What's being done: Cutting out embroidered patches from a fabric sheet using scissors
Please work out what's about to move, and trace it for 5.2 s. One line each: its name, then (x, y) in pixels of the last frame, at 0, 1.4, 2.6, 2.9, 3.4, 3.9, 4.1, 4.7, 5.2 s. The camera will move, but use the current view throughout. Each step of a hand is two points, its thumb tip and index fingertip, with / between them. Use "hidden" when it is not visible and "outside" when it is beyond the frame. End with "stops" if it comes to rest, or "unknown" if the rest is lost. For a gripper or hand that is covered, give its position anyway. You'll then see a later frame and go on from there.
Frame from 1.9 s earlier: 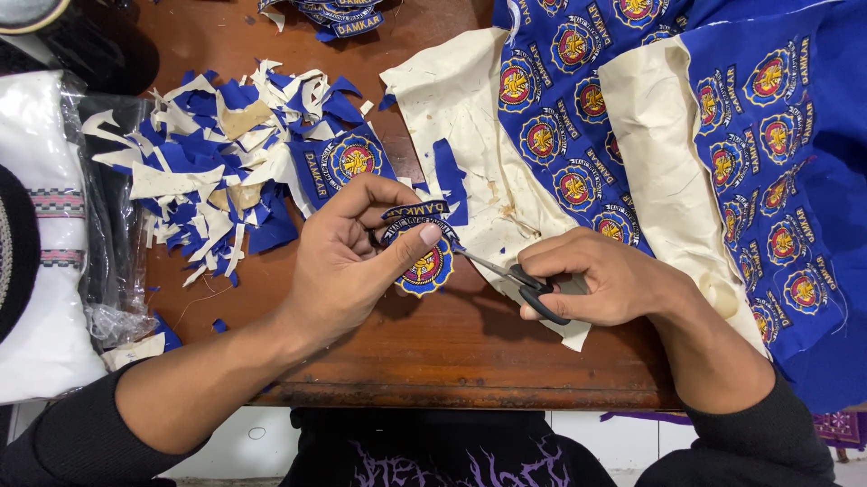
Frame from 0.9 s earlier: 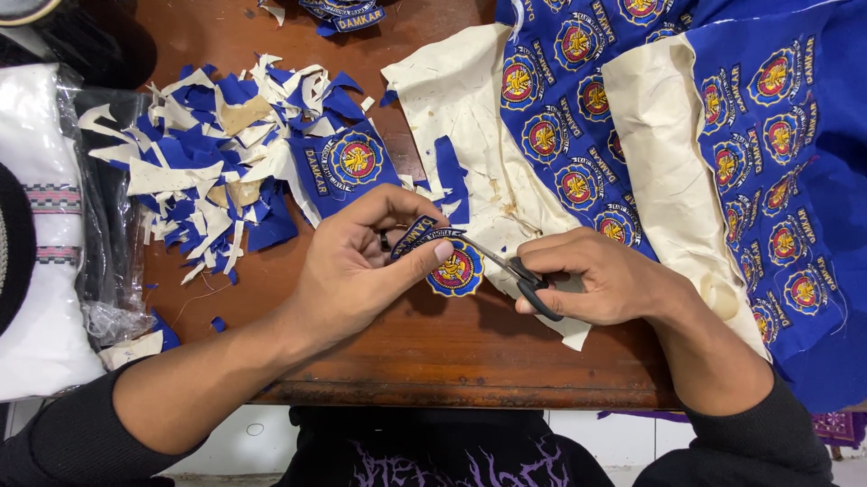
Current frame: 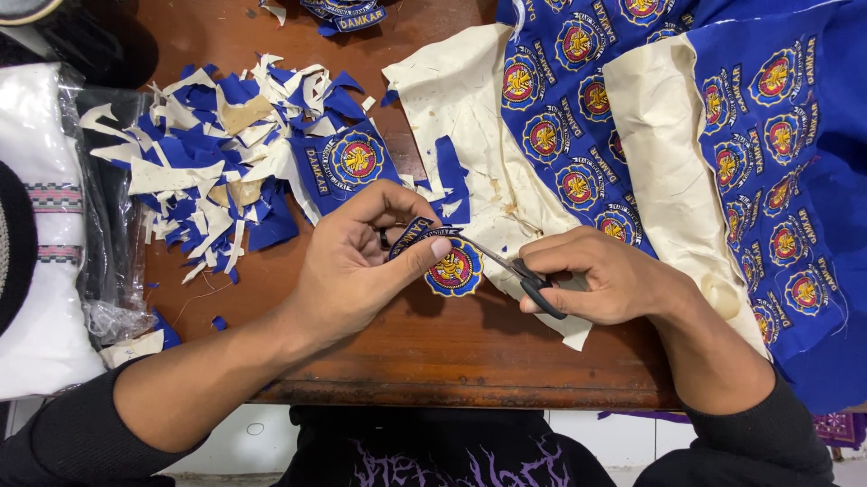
embroidered DAMKAR patch: (442, 257) (440, 258) (422, 252) stops
left hand: (444, 245)/(433, 224) (443, 244)/(434, 223) (432, 235)/(426, 208) (434, 236)/(428, 211) (440, 239)/(438, 223) stops
right hand: (526, 302)/(541, 305) (526, 309)/(557, 298) (526, 309)/(544, 307) (527, 306)/(531, 313) (524, 303)/(529, 312) (529, 308)/(525, 320) stops

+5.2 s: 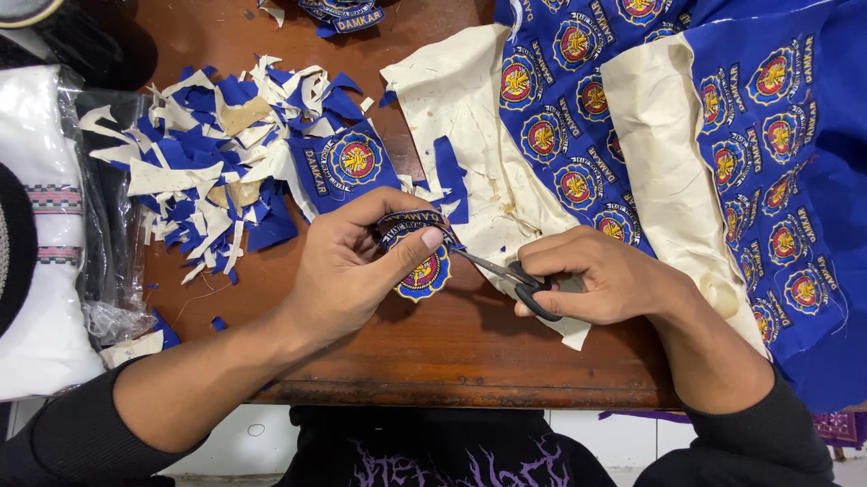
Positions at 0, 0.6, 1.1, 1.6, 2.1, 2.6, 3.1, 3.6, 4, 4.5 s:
left hand: (436, 236)/(435, 220) (439, 238)/(437, 224) (439, 238)/(437, 224) (433, 234)/(432, 220) (433, 234)/(430, 217) (438, 237)/(434, 226) (438, 239)/(434, 225) (441, 238)/(434, 229) (442, 241)/(437, 232) (452, 250)/(429, 222)
right hand: (525, 300)/(520, 314) (524, 306)/(525, 313) (526, 304)/(521, 313) (524, 305)/(527, 316) (522, 309)/(542, 303) (520, 304)/(553, 297) (524, 300)/(535, 303) (521, 305)/(549, 299) (520, 305)/(555, 297) (520, 302)/(547, 297)

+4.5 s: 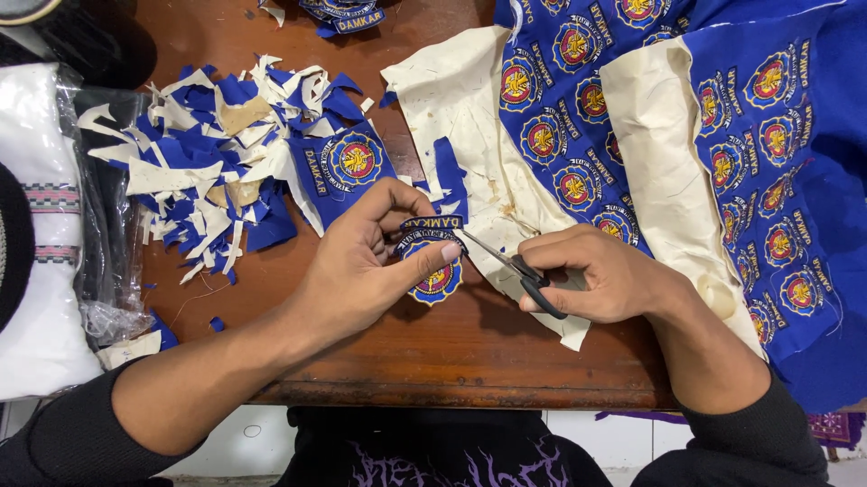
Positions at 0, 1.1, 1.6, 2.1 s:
black-handled scissors: (518, 266) (510, 231) stops
embroidered DAMKAR patch: (431, 258) (419, 245) stops
left hand: (453, 251)/(430, 222) (430, 221)/(399, 233) (431, 225)/(412, 238) (433, 230)/(426, 237)
right hand: (520, 303)/(546, 298) (520, 240)/(560, 231) stops

